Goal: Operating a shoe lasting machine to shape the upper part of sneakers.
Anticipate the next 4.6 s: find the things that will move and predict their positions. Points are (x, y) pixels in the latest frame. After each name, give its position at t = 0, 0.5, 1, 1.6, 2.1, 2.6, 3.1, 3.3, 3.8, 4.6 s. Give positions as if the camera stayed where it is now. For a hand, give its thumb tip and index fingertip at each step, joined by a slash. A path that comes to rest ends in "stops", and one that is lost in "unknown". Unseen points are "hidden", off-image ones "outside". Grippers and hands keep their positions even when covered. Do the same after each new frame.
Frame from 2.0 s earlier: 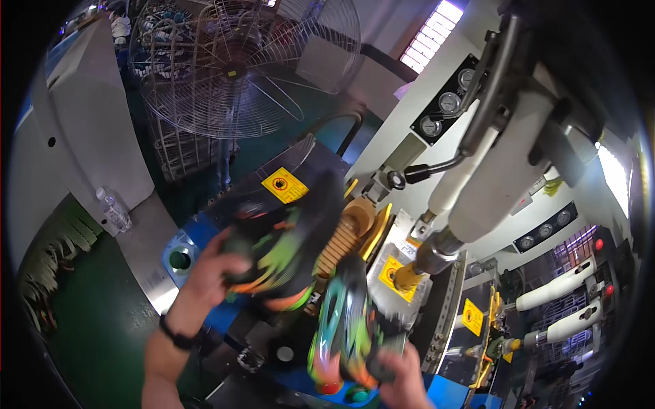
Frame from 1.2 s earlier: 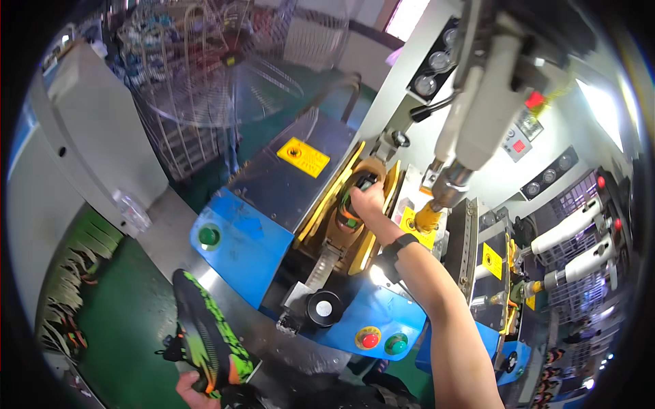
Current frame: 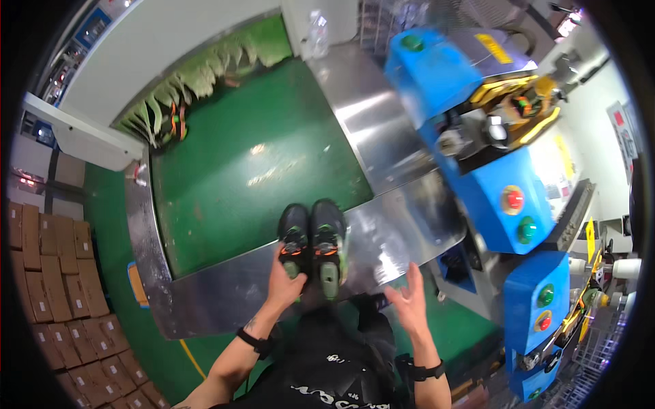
black and green sneaker: (294, 240) (292, 244) outside hidden hidden hidden hidden hidden hidden hidden
black and green sneaker: (327, 245) (354, 278) outside hidden hidden hidden hidden hidden hidden hidden
black and green sneaker: (174, 125) (174, 125) (174, 125) (174, 125) (174, 125) (174, 125) (249, 220) (348, 259) (428, 329) (520, 396)
black and green sneaker: hidden hidden hidden hidden hidden hidden hidden hidden (591, 344) (578, 304)
left hand: (301, 271)/(284, 241) (273, 253)/(284, 226) outside outside (295, 260)/(305, 248) (211, 210)/(201, 202) (208, 205)/(200, 198) (226, 200)/(219, 180) (420, 345)/(430, 300) (568, 297)/(574, 279)
right hand: (386, 289)/(413, 264) (356, 305)/(379, 281) outside outside (346, 375)/(346, 367) (179, 137)/(178, 113) (254, 207)/(265, 201) (358, 261)/(367, 250) (434, 374)/(455, 331) outside

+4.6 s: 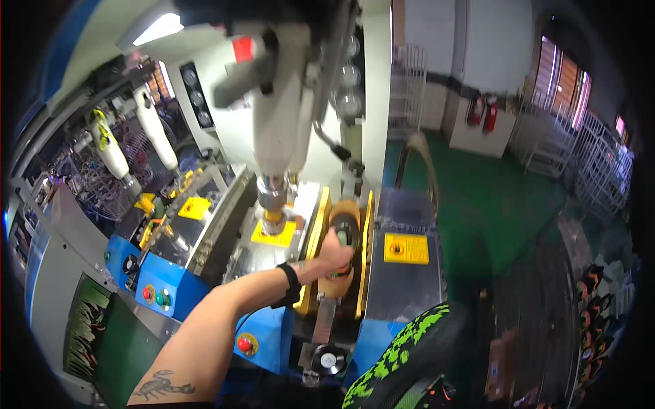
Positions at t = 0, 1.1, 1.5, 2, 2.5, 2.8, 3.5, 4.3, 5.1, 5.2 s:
black and green sneaker: (142, 228) (142, 228) (142, 228) (142, 228) (142, 228) (142, 228) (142, 228) (142, 228) (182, 220) (177, 217)
black and green sneaker: (404, 366) (328, 248) (256, 267) (256, 267) (256, 267) (256, 267) (256, 267) (256, 267) hidden hidden
black and green sneaker: (343, 240) (225, 356) (190, 384) (163, 391) (149, 383) stops
black and green sneaker: (97, 322) (97, 322) (97, 322) (97, 322) (97, 322) (97, 322) (113, 348) (111, 360) (173, 283) (169, 277)
left hand: (344, 247)/(334, 230) outside (188, 400)/(188, 395) outside/(163, 402) (175, 392)/(166, 382) (138, 402)/(130, 400) outside (115, 378)/(116, 359) (183, 219)/(190, 213) (173, 215)/(179, 209)
right hand: outside/(432, 386) (336, 244)/(347, 231) (253, 300)/(255, 269) (182, 374)/(181, 356) (176, 403)/(177, 399) (120, 365)/(121, 358) (116, 347)/(112, 332) (120, 377)/(125, 357) (163, 312)/(182, 296) (160, 300)/(178, 285)

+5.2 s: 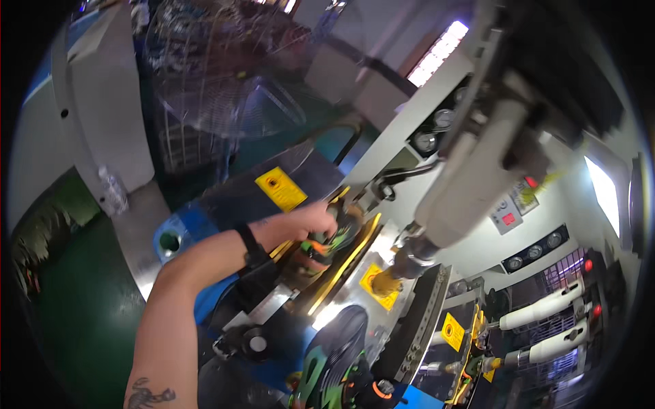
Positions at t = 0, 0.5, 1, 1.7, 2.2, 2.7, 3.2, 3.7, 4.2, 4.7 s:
black and green sneaker: (330, 235) (131, 301) (143, 344) (163, 365) (171, 366) outside outside (142, 403) outside hidden
black and green sneaker: outside outside outside outside outside outside outside (153, 394) outside hidden
black and green sneaker: (338, 363) (334, 247) (341, 243) (335, 237) (309, 260) stops
left hand: (329, 231)/(329, 218) (109, 362)/(108, 346) (132, 376)/(131, 367) (142, 386)/(148, 373) (150, 387)/(148, 360) outside outside outside/(144, 405) outside unknown
right hand: outside/(368, 389) (345, 249)/(354, 244) (354, 235)/(361, 239) (336, 236)/(364, 223) (277, 335)/(301, 298) outside outside outside/(173, 392) outside unknown

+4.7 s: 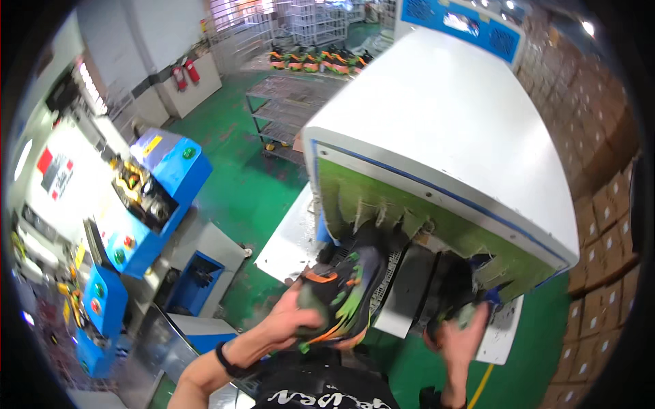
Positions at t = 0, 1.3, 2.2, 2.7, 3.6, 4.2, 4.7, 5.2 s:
black and green sneaker: hidden hidden hidden (109, 187) (126, 173) (155, 327) (155, 310) (173, 332)
black and green sneaker: outside outside (162, 399) (133, 274) (180, 160) (140, 184) (131, 182) (128, 182)
left hand: (321, 317)/(329, 275) outside outside (136, 298)/(131, 297) (128, 184)/(124, 187) (185, 352)/(184, 357) (172, 341)/(174, 341) (193, 363)/(194, 361)
right hand: (454, 323)/(480, 302) outside (164, 394)/(164, 386) (146, 261)/(146, 261) (196, 161)/(195, 160) (140, 177)/(141, 175) (135, 180)/(135, 168) (157, 225)/(153, 223)

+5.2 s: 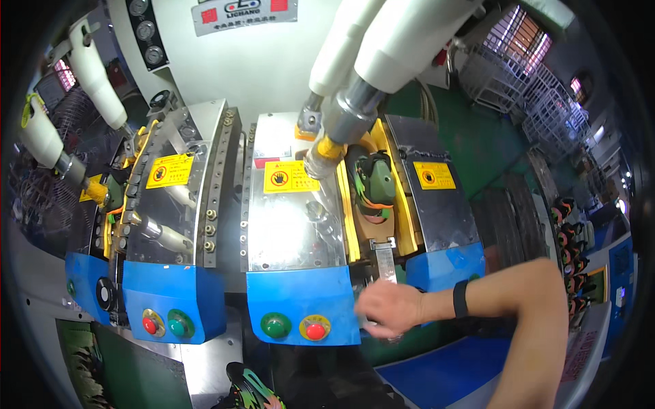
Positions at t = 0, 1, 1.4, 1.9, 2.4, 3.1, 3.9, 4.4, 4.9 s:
black and green sneaker: (251, 390) (247, 380) (242, 393) outside outside hidden hidden hidden hidden
black and green sneaker: (100, 364) (100, 364) (100, 364) (100, 364) (100, 364) (100, 364) (100, 364) (100, 364) (92, 342)
left hand: outside/(236, 399) (241, 407)/(236, 395) (232, 402)/(229, 384) outside outside outside outside (174, 405)/(166, 396) outside
right hand: (369, 326)/(364, 310) (363, 172)/(379, 160) (272, 284)/(267, 237) (236, 401)/(227, 370) outside outside unknown

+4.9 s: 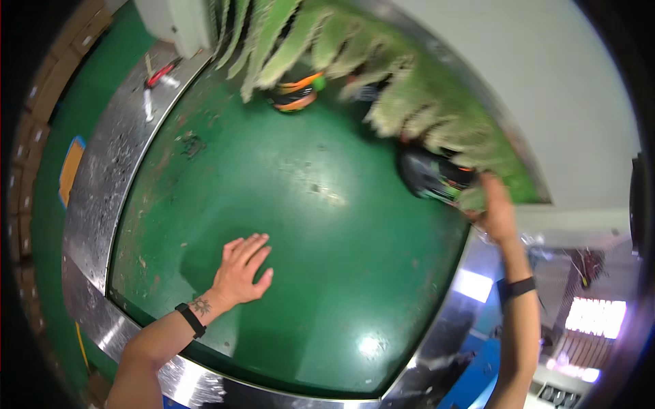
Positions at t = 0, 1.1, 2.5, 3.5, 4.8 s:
black and green sneaker: (504, 407) (504, 407) (506, 365) (367, 405) (184, 375)
black and green sneaker: (440, 176) outside (495, 408) (505, 398) hidden
left hand: (266, 271)/(264, 248) outside (445, 405)/(465, 381) outside/(347, 398) (177, 355)/(159, 316)
right hand: (469, 210)/(482, 174) outside outside/(490, 408) (497, 397)/(495, 395) outside/(326, 400)

